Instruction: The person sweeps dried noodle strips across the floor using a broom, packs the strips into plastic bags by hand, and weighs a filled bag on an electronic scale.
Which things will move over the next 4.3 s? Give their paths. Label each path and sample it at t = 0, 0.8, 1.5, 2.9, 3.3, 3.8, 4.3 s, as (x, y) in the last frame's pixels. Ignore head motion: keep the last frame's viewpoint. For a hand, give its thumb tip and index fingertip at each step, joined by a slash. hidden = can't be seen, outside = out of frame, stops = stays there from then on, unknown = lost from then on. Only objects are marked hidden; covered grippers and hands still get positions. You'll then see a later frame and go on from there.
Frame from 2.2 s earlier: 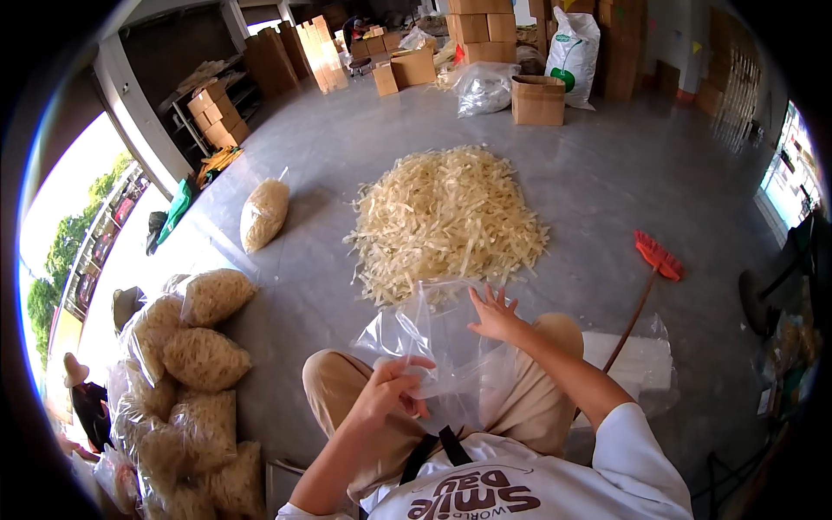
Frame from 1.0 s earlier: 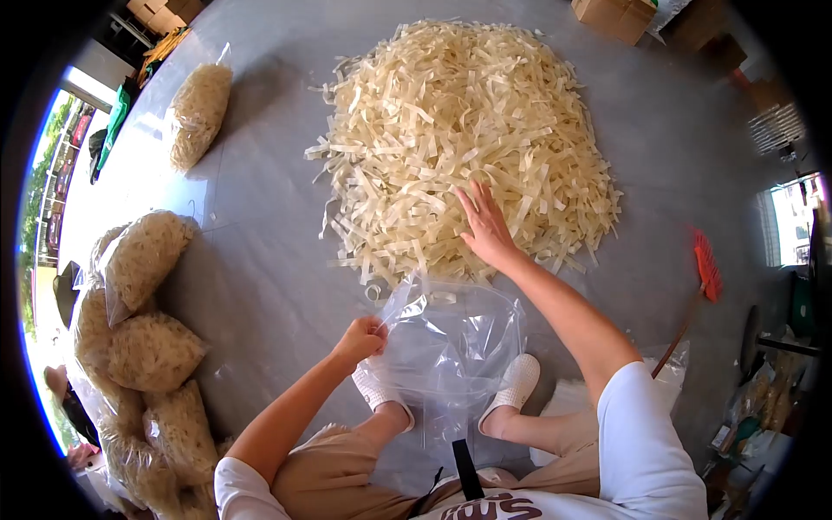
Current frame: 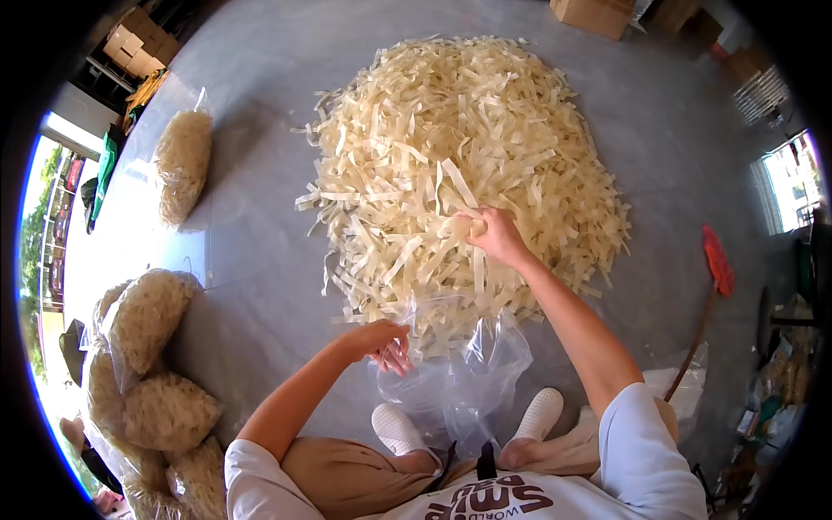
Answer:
clear plastic bag: (455, 367) (439, 373) (437, 381) (437, 381) (434, 385) (431, 371) (443, 365)
small handful of dried noodle strips: (460, 224) (441, 329) (440, 344) hidden hidden hidden hidden
bunch of dried noodle strips: hidden hidden hidden (446, 335) (435, 351) (430, 364) (438, 354)
left hand: (408, 329)/(405, 348) (374, 331)/(365, 329) (364, 273)/(336, 252) (427, 355)/(426, 325) (392, 316)/(390, 321) (376, 299)/(367, 306) (375, 299)/(338, 291)
right hand: (469, 240)/(459, 217) (473, 315)/(460, 285) (589, 189)/(608, 199) (476, 328)/(465, 298) (449, 356)/(434, 334) (423, 393)/(403, 361) (561, 273)/(594, 278)

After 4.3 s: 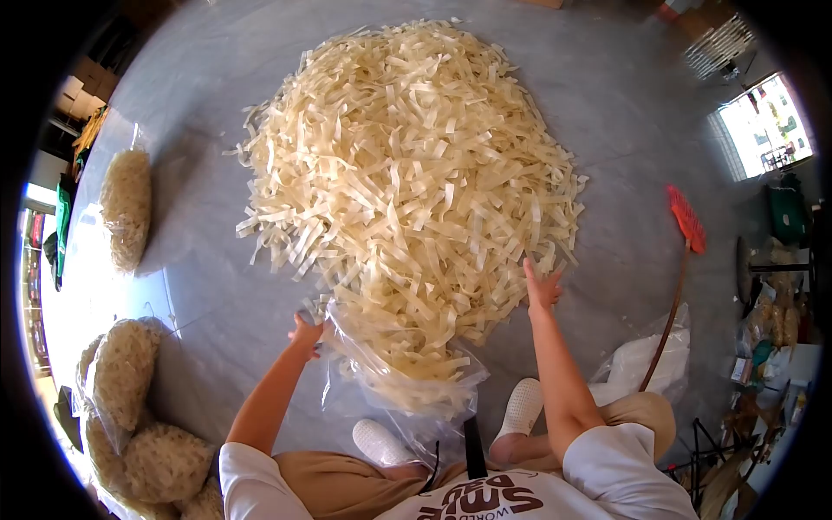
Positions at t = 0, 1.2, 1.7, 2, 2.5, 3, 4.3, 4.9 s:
clear plastic bag: (403, 374) (403, 374) (400, 394) (398, 390) (380, 391) (368, 380) (393, 349) (399, 350)
bunch of dried noodle strips: hidden (427, 292) (401, 352) (397, 368) (381, 384) (367, 380) hidden hidden
left hand: (331, 317)/(293, 314) (425, 334)/(400, 274) (339, 348)/(333, 333) (336, 330)/(333, 333) (316, 297)/(316, 311) (301, 302)/(299, 310) (305, 305)/(304, 297) (404, 330)/(401, 327)
right hand: (520, 260)/(557, 259) (439, 300)/(434, 264) (410, 368)/(403, 338) (382, 396)/(371, 380) (374, 417)/(363, 397) (394, 373)/(373, 350) (489, 387)/(493, 386) (444, 352)/(453, 339)

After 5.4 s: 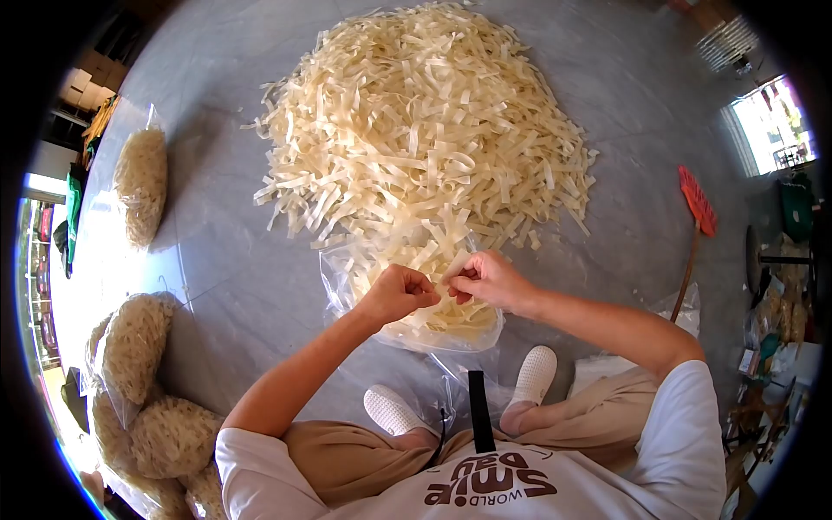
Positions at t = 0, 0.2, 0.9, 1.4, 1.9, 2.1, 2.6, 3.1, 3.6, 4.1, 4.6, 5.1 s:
single dried noodle strip: (449, 274) (447, 273) (452, 271) (465, 253) (446, 280) (439, 282) (446, 282) (454, 276) hidden hidden hidden hidden
left hand: (435, 299)/(431, 302) (435, 297)/(429, 301) (440, 297)/(434, 303) (416, 300)/(412, 301) (416, 301)/(419, 296) (417, 285)/(417, 280) (441, 288)/(441, 287) (441, 291)/(441, 293) (354, 217)/(364, 204) (303, 280)/(284, 260) (345, 292)/(293, 257) (346, 291)/(290, 258)
right hand: (449, 282)/(446, 286) (448, 281)/(445, 287) (453, 281)/(450, 287) (461, 268)/(461, 267) (455, 289)/(447, 283) (460, 279)/(453, 277) (449, 288)/(447, 282) (459, 278)/(463, 272) (546, 195)/(543, 198) (256, 160)/(280, 132) (423, 112)/(420, 101) (397, 141)/(394, 136)

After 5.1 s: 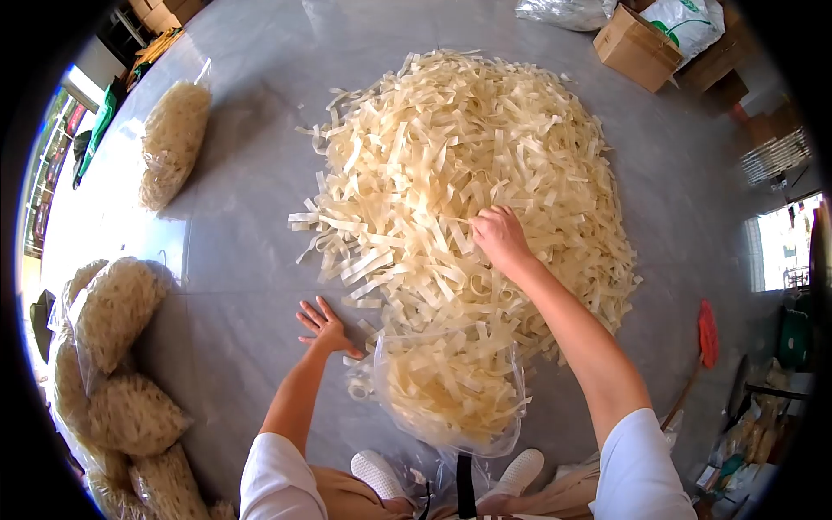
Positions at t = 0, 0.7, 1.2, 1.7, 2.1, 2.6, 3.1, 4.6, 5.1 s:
single dried noodle strip: (462, 220) (480, 319) (493, 329) hidden hidden hidden hidden hidden hidden
bunch of dried noodle strips: hidden hidden hidden hidden hidden (424, 196) (453, 292) (471, 287) (565, 317)
left hand: (365, 355)/(313, 300) (454, 327)/(454, 294) (457, 350)/(452, 350) (351, 317)/(313, 285) (365, 332)/(309, 284) (364, 333)/(307, 285) (362, 334)/(306, 283) (450, 321)/(444, 267) (520, 375)/(537, 299)
right hand: (475, 230)/(474, 223) (499, 323)/(494, 322) (520, 313)/(515, 315) (481, 257)/(479, 238) (398, 215)/(424, 158) (415, 219)/(408, 162) (474, 320)/(455, 268) (466, 329)/(499, 281) (544, 368)/(589, 311)

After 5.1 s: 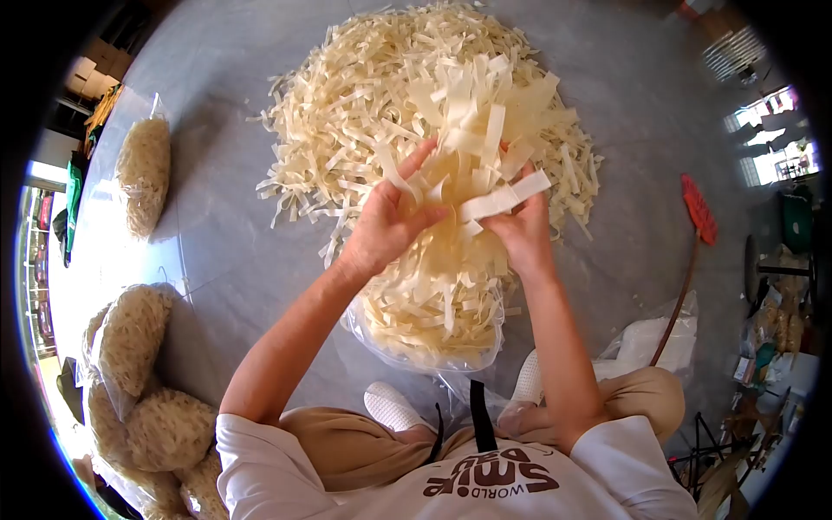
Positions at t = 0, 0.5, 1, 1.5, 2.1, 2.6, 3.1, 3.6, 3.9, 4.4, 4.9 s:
bunch of dried noodle strips: (471, 156) (487, 215) (472, 267) (448, 291) (419, 301) (418, 322) (418, 322) hidden hidden hidden hidden
left hand: (443, 215)/(431, 143) (465, 269)/(474, 211) (474, 310)/(484, 261) (389, 318)/(391, 274) (334, 254)/(338, 269) (338, 267)/(331, 277) (331, 321)/(323, 333) (322, 342)/(309, 356) (315, 268)/(314, 298) (321, 305)/(287, 281) (366, 272)/(324, 233)
right hand: (466, 204)/(497, 147) (483, 242)/(507, 198) (488, 265)/(481, 248) (483, 264)/(469, 244) (406, 331)/(385, 309) (425, 297)/(404, 281) (491, 304)/(501, 318) (525, 311)/(542, 319) (547, 246)/(555, 268) (558, 276)/(563, 260) (521, 222)/(552, 208)

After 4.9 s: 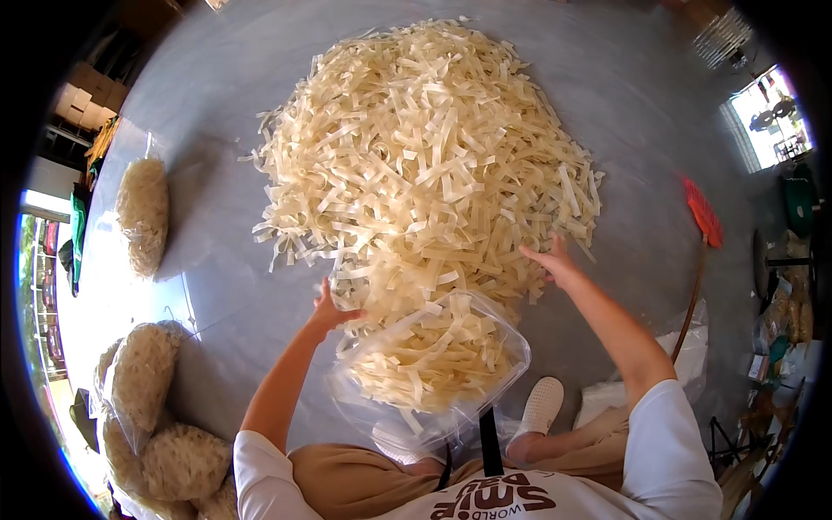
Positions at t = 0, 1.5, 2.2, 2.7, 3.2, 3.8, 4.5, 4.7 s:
bunch of dried noodle strips: (429, 270) (438, 318) (425, 357) (422, 364) stops
left hand: (365, 316)/(321, 276) (427, 389)/(432, 348) (372, 384)/(366, 326) (343, 344)/(338, 355) (337, 345)/(331, 353) (332, 341)/(329, 348) (338, 330)/(326, 299) (349, 323)/(328, 278)
right hand: (520, 254)/(553, 234) (468, 369)/(469, 309) (479, 375)/(449, 369) (458, 408)/(412, 397) (469, 354)/(445, 347) (401, 406)/(376, 372) (492, 253)/(485, 226) (484, 236)/(490, 188)

